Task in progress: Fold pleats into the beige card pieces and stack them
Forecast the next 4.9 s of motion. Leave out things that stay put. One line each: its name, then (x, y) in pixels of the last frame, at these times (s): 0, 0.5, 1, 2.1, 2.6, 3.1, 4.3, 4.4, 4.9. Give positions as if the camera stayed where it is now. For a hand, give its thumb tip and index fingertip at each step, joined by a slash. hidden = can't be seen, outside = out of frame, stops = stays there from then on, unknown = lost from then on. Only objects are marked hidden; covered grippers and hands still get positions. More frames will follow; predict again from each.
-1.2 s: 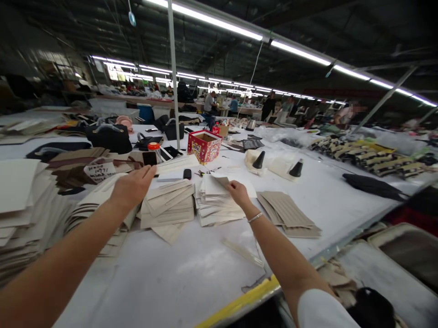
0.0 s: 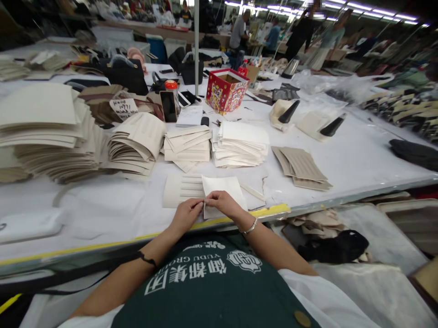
left hand: (202, 204)/(206, 202) (204, 201)/(207, 202) (203, 201)/(205, 200) (202, 203)/(203, 208) (200, 203)/(204, 207) (201, 202)/(203, 206) (193, 224)/(197, 221) (191, 223)/(194, 221) (195, 227)/(198, 222)
right hand: (204, 201)/(206, 203) (206, 201)/(206, 203) (205, 199)/(205, 203) (205, 202)/(203, 204) (204, 203)/(203, 205) (206, 202)/(202, 204) (197, 215)/(199, 214) (197, 215)/(198, 216) (201, 216)/(203, 214)

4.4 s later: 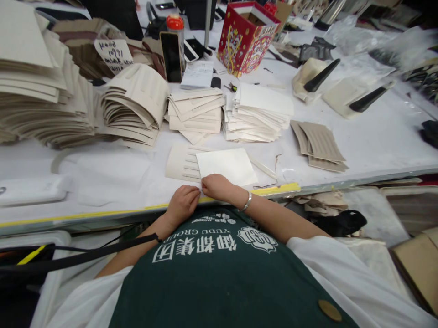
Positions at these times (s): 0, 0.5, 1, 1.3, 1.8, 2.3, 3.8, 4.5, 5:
plain beige card with white back: (227, 168) (226, 169) (225, 169) (226, 170) (229, 173) (233, 173) (230, 177) (229, 170) (227, 172)
translucent white backing paper: hidden hidden hidden hidden hidden hidden (316, 153) (100, 164) (106, 172)
left hand: (199, 196)/(202, 194) (203, 200)/(205, 195) (202, 201)/(204, 196) (202, 200)/(205, 194) (203, 190)/(204, 190) (212, 186)/(211, 187) (239, 193)/(236, 169) (94, 174)/(77, 165) (208, 200)/(212, 197)
right hand: (205, 189)/(205, 189) (208, 190)/(209, 188) (209, 190)/(210, 189) (210, 189)/(210, 189) (211, 187)/(211, 189) (213, 186)/(215, 187) (245, 164)/(237, 158) (228, 192)/(230, 175) (230, 190)/(230, 180)

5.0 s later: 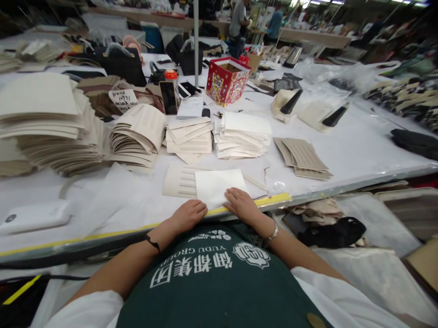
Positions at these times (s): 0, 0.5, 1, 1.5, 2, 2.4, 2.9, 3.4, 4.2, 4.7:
plain beige card with white back: (221, 187) (220, 184) (250, 174) (208, 185) (197, 180) (192, 181) (193, 181) (194, 182) stops
left hand: (204, 214)/(209, 212) (191, 202)/(202, 194) (194, 201)/(187, 177) (189, 194)/(193, 191) (182, 190)/(176, 183) (179, 189)/(175, 184) (181, 190)/(175, 184) (181, 191)/(176, 185) (175, 197)/(172, 193) (171, 201)/(170, 199)
right hand: (226, 204)/(225, 194) (227, 197)/(230, 198) (254, 165)/(252, 166) (235, 163)/(219, 178) (215, 192)/(221, 195) (214, 192)/(219, 194) (217, 192)/(220, 195) stops

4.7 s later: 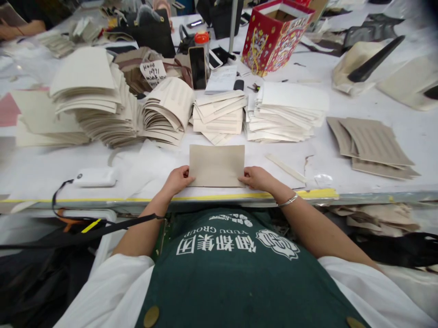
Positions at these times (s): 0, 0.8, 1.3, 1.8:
left hand: (194, 179)/(192, 177) (196, 180)/(204, 168) (214, 189)/(224, 183) (235, 190)/(241, 186)

